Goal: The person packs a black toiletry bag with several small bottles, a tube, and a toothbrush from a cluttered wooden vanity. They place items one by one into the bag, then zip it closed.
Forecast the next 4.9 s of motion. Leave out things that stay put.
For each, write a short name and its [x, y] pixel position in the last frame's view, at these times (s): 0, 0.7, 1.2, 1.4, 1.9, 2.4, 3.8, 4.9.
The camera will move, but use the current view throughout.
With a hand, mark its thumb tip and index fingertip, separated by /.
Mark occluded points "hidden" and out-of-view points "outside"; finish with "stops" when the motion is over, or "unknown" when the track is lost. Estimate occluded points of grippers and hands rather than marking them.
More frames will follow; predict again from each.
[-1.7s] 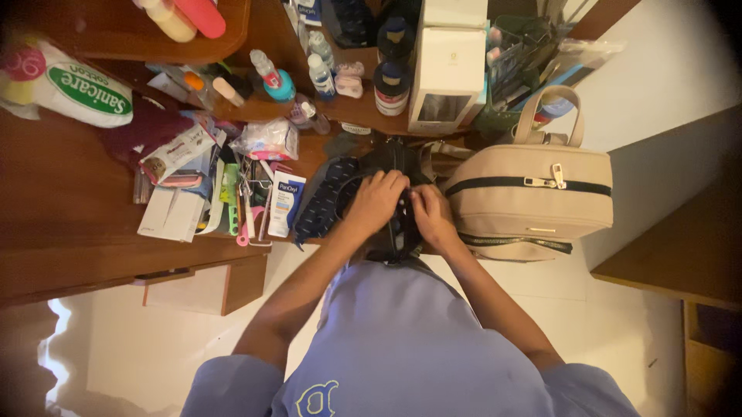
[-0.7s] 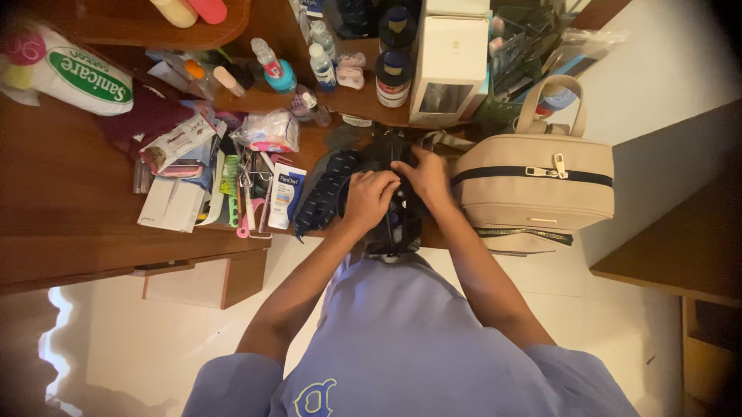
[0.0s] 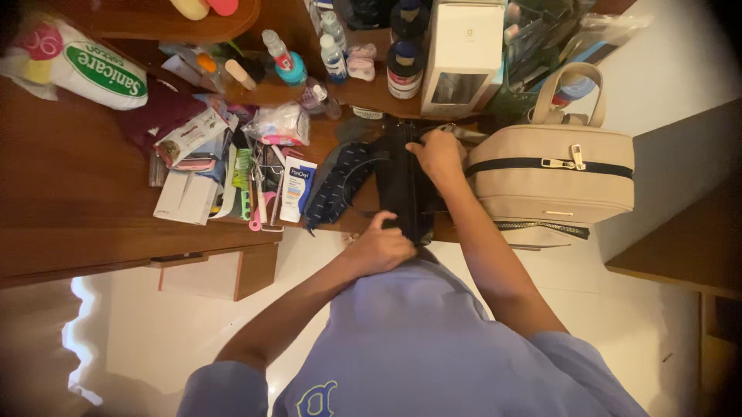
navy patterned zip pouch: [336, 184] [336, 184] [336, 184] [336, 184] [346, 172] [353, 189] [339, 160] [346, 167]
left hand: [408, 255]/[408, 255] [377, 191]/[355, 173] [397, 198]/[382, 178] [390, 194]/[383, 182] [339, 157]/[339, 159] [349, 182]/[338, 172] [329, 187]/[333, 165] [342, 154]/[345, 149]
right hand: [407, 147]/[423, 149] [401, 207]/[430, 175] [409, 214]/[431, 181] [406, 212]/[428, 177] [352, 189]/[352, 155] [358, 205]/[365, 190] [347, 194]/[348, 188] [343, 180]/[358, 170]

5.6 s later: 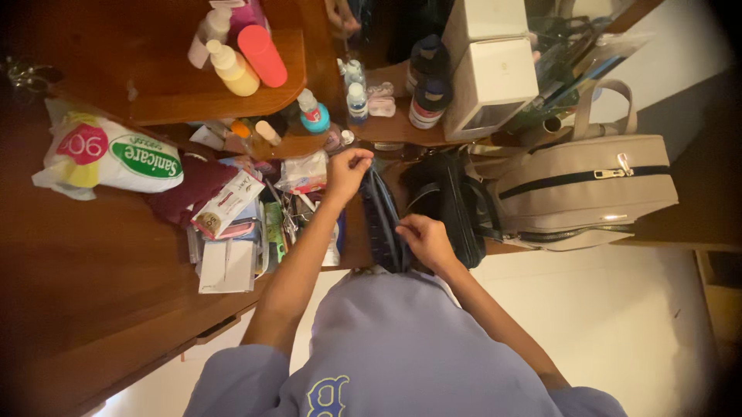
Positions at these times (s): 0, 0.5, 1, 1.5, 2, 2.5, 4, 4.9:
long metal tongue scraper: [311, 245] [311, 245] [311, 245] [311, 245] [311, 245] [311, 245] [310, 238] [387, 212]
left hand: [369, 159]/[370, 154] [362, 215]/[361, 197] [372, 223]/[361, 217] [375, 235]/[381, 223] [374, 243]/[366, 229] [375, 244]/[367, 228] [311, 248]/[310, 250] [392, 224]/[391, 230]
right hand: [399, 230]/[402, 225] [401, 209]/[404, 206] [392, 215]/[387, 199] [391, 220]/[388, 197] [395, 218]/[392, 206] [401, 227]/[391, 205] [321, 249]/[324, 236] [401, 218]/[407, 209]

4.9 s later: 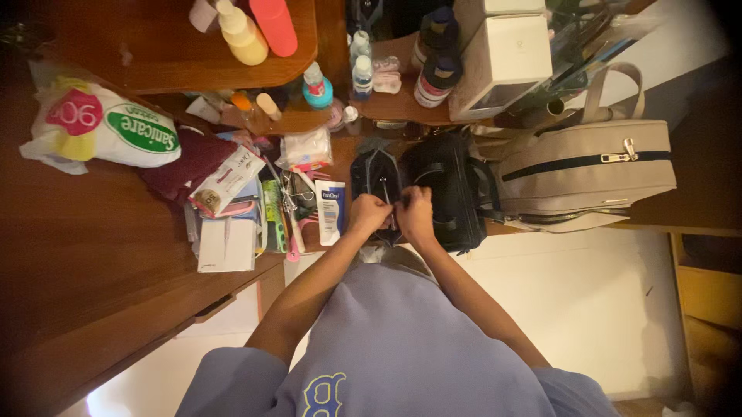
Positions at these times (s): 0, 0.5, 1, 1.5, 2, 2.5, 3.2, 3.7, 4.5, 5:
white and blue PanOxyl tube: [329, 211] [329, 211] [329, 211] [329, 211] [343, 203] stops
slim white cosmetic tube: [307, 183] [307, 183] [307, 183] [307, 183] [309, 191] [313, 191] [372, 192] [391, 190] hidden hidden
left hand: [390, 207]/[388, 213] [385, 198]/[383, 198] [381, 208]/[381, 208] [324, 228]/[315, 227] [329, 213]/[329, 204] [329, 212]/[326, 208] [377, 213]/[369, 203] [387, 213]/[388, 210] [384, 213]/[384, 206] [377, 211]/[379, 194]

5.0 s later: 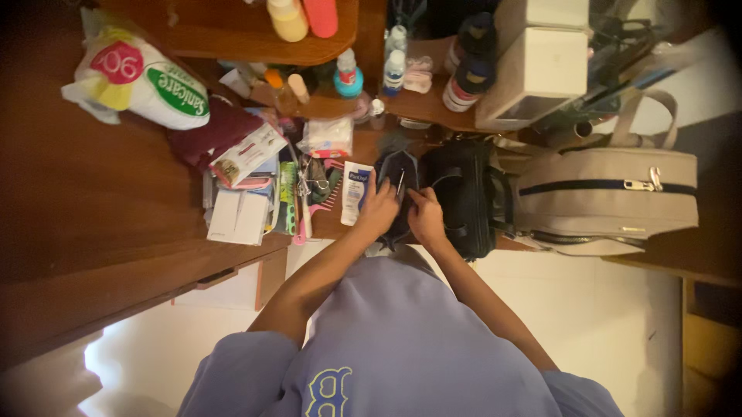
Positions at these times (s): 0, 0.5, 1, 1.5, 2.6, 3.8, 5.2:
small metal tweezers: [304, 188] [304, 188] [306, 188] [305, 186] [361, 198] [387, 198] hidden
left hand: [392, 205]/[396, 188] [318, 201]/[319, 199] [313, 201]/[313, 203] [313, 198]/[315, 202] [371, 209]/[370, 212] [392, 211]/[391, 210] [311, 188]/[307, 187]
right hand: [417, 206]/[410, 189] [409, 202]/[404, 187] [408, 202]/[404, 188] [408, 203]/[404, 187] [408, 202]/[406, 186] [412, 203]/[409, 185] [401, 198]/[398, 182]

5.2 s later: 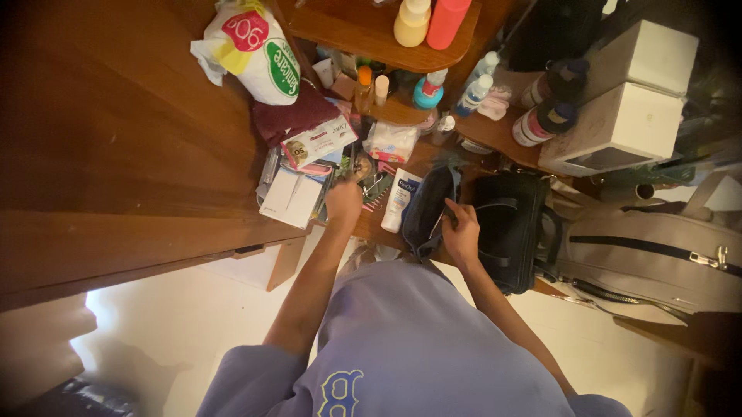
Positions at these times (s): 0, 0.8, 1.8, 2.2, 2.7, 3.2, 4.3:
thin pink-handled brush: [351, 166] [439, 221] [444, 217] hidden hidden hidden hidden
left hand: [356, 186]/[352, 185] [445, 222]/[443, 222] [420, 214]/[424, 204] [419, 210]/[422, 198] [421, 212]/[422, 199] [417, 222]/[411, 214] [361, 199]/[355, 197]
right hand: [446, 217]/[446, 200] [455, 223]/[455, 204] [458, 226]/[459, 206] [428, 229]/[423, 210] [427, 231]/[419, 215] [431, 233]/[434, 219] [448, 216]/[451, 204]

